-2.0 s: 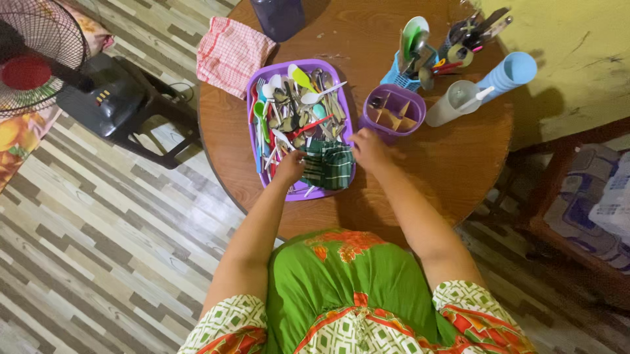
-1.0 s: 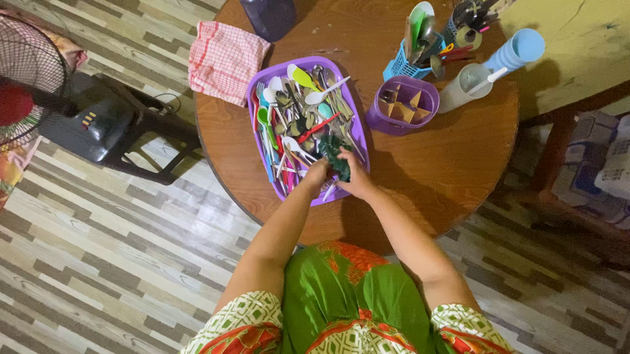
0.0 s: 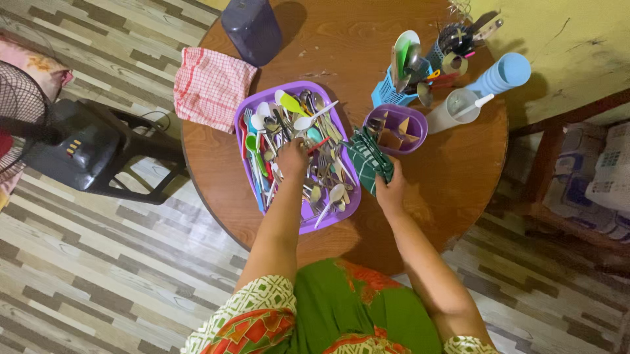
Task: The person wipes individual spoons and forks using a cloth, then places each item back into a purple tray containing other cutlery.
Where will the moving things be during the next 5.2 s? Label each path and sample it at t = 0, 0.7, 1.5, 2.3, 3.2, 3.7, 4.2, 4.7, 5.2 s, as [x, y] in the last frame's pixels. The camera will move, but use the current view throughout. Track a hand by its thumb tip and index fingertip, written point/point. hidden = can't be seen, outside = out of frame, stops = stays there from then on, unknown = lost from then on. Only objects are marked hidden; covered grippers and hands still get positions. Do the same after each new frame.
green checked cloth: [368, 160] [353, 155] [374, 176] [389, 190] [404, 179] [402, 168] [430, 139] [434, 138] [393, 167]
metal spoon: hidden [276, 154] [373, 162] [376, 149] [378, 181] [375, 168] [397, 172] [405, 170] [374, 169]
left hand: [303, 145]/[302, 141] [284, 162]/[278, 163] [376, 164]/[370, 157] [392, 165]/[391, 162] [375, 187]/[371, 187] [366, 179]/[363, 181] [395, 176]/[392, 184] [398, 181]/[398, 190] [382, 176]/[377, 166]
right hand: [379, 174]/[384, 158] [364, 167]/[369, 153] [373, 190]/[374, 167] [391, 182]/[389, 172] [403, 176]/[406, 163] [410, 172]/[406, 154] [430, 142]/[449, 125] [439, 137]/[447, 125] [393, 172]/[403, 151]

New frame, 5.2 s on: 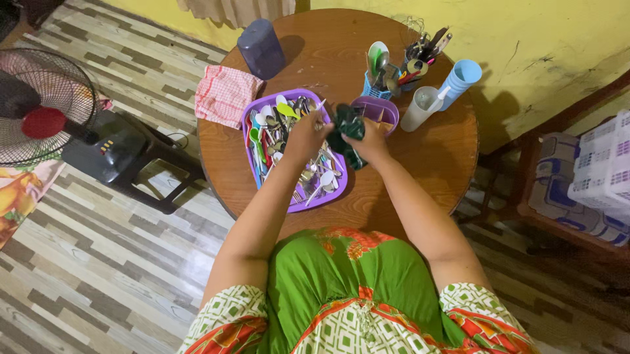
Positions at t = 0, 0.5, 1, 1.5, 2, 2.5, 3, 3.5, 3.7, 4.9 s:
green checked cloth: [346, 134] [356, 163] [359, 172] [359, 172] [359, 172] [359, 172] [359, 172] [359, 172] [359, 172] [354, 124]
metal spoon: [325, 126] [328, 128] [367, 106] [361, 116] hidden hidden hidden hidden hidden hidden
metal spoon: hidden hidden hidden hidden hidden hidden [299, 151] [334, 140] [329, 152] [336, 140]
left hand: [330, 131]/[328, 125] [323, 130]/[322, 125] [354, 117]/[361, 97] [302, 134]/[303, 123] [286, 149]/[288, 141] [281, 165]/[285, 158] [283, 160]/[286, 155] [311, 152]/[316, 162] [315, 155]/[317, 166] [334, 148]/[333, 146]
right hand: [343, 134]/[353, 118] [359, 168]/[359, 153] [378, 113]/[378, 109] [363, 119]/[367, 114] [320, 155]/[318, 151] [310, 174]/[308, 160] [313, 148]/[313, 145] [347, 133]/[347, 137] [353, 137]/[352, 135] [355, 127]/[359, 117]

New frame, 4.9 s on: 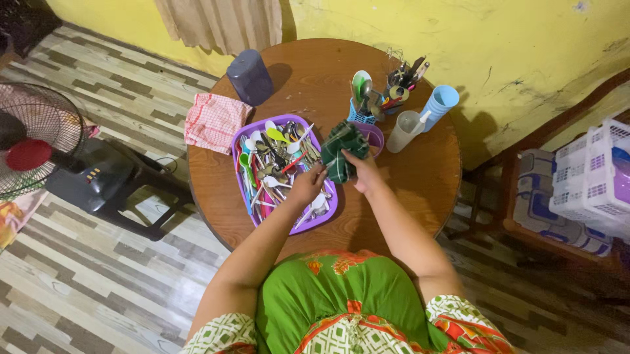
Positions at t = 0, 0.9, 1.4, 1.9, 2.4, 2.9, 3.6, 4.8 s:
green checked cloth: [344, 150] [361, 140] [333, 173] [332, 185] [346, 190] [346, 190] [346, 190] [338, 180]
metal spoon: [327, 165] [336, 165] [312, 161] [315, 160] [331, 146] [357, 122] [332, 132] hidden
left hand: [326, 173]/[324, 171] [331, 169]/[330, 177] [310, 169]/[308, 150] [306, 162]/[310, 159] [318, 149]/[321, 141] [330, 136]/[339, 120] [276, 156]/[279, 148] [274, 177]/[271, 177]
right hand: [345, 153]/[347, 143] [362, 134]/[365, 131] [329, 170]/[336, 158] [329, 187]/[333, 176] [347, 173]/[347, 152] [368, 125]/[370, 122] [331, 142]/[328, 138] [333, 194]/[343, 172]

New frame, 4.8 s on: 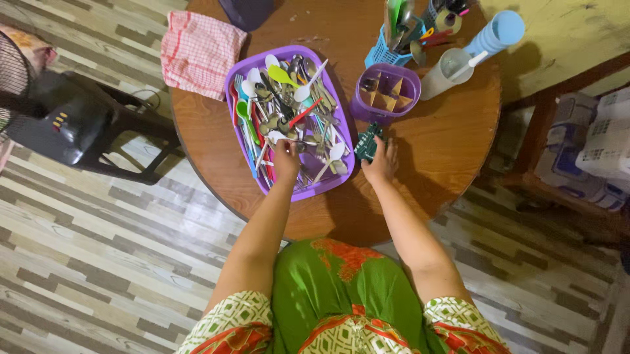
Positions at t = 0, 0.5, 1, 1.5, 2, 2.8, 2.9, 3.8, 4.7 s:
green checked cloth: [369, 144] [371, 155] [372, 145] [393, 145] [396, 128] [431, 94] [426, 98] [389, 138] [397, 172]
metal spoon: [294, 143] [312, 119] [340, 97] [339, 93] [362, 128] [384, 126] [383, 128] [380, 127] [433, 95]
left hand: [295, 143]/[290, 143] [312, 125]/[308, 123] [350, 108]/[347, 105] [354, 106]/[355, 105] [353, 132]/[352, 128] [380, 144]/[379, 154] [382, 141]/[382, 151] [377, 133]/[375, 120] [414, 120]/[426, 102]
right hand: [364, 160]/[376, 136] [371, 160]/[382, 138] [364, 150]/[363, 128] [383, 152]/[390, 123] [399, 138]/[412, 107] [418, 94]/[442, 72] [412, 97]/[432, 76] [375, 141]/[389, 109] [438, 94]/[442, 91]

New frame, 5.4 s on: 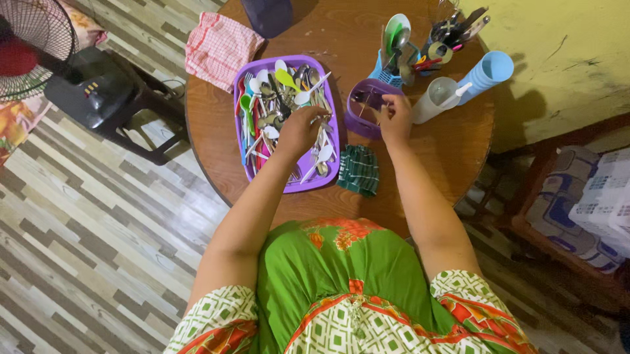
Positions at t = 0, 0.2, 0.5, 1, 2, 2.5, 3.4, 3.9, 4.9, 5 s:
green checked cloth: [358, 169] [358, 169] [358, 169] [358, 169] [358, 169] [358, 169] [360, 123] [380, 126] [370, 129] [379, 117]
metal spoon: [372, 107] [359, 101] hidden hidden hidden hidden hidden hidden hidden hidden
metal spoon: hidden hidden hidden [327, 162] [337, 143] [332, 130] [334, 134] [347, 138] [342, 136] [343, 131]
left hand: [320, 120]/[326, 112] [313, 123]/[318, 115] [302, 134]/[306, 127] [292, 155]/[297, 149] [313, 149]/[314, 138] [315, 147]/[316, 152] [334, 143]/[334, 144] [337, 150]/[339, 150] [321, 142]/[325, 142] [328, 143]/[332, 143]
right hand: [382, 107]/[384, 98] [357, 114]/[355, 110] [344, 142]/[344, 139] [334, 167]/[341, 158] [357, 135]/[359, 129] [355, 150]/[361, 140] [357, 129]/[366, 111] [371, 127]/[386, 110] [363, 136]/[373, 111] [369, 123]/[388, 97]

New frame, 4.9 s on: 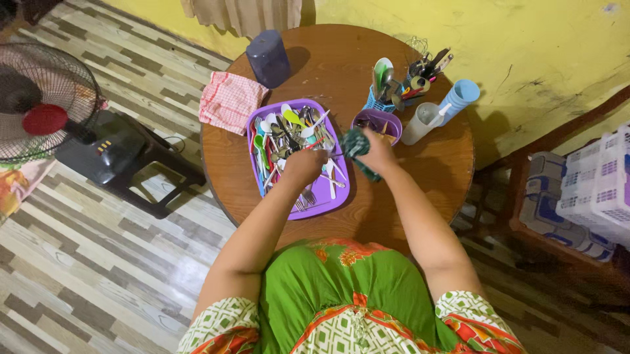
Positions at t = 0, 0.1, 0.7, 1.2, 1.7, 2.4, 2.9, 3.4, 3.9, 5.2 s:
green checked cloth: [358, 150] [365, 139] [365, 130] [362, 130] [345, 151] [354, 194] stops
metal spoon: [336, 155] [337, 151] [344, 147] [345, 148] [336, 137] [366, 145] [381, 115] [350, 120] hidden hidden
left hand: [318, 162]/[322, 162] [324, 162]/[327, 163] [343, 151]/[342, 158] [344, 154]/[340, 158] [336, 135]/[335, 131] [358, 129]/[362, 124] [338, 128]/[345, 114] [308, 139]/[313, 125] [278, 147]/[285, 136] [309, 157]/[311, 162]
right hand: [354, 155]/[360, 133] [358, 143]/[372, 120] [362, 125]/[371, 116] [357, 128]/[365, 117] [337, 154]/[346, 133] [367, 141]/[369, 128] [384, 115]/[389, 116] [350, 127]/[352, 121] [323, 152]/[323, 150] [316, 173]/[321, 170]

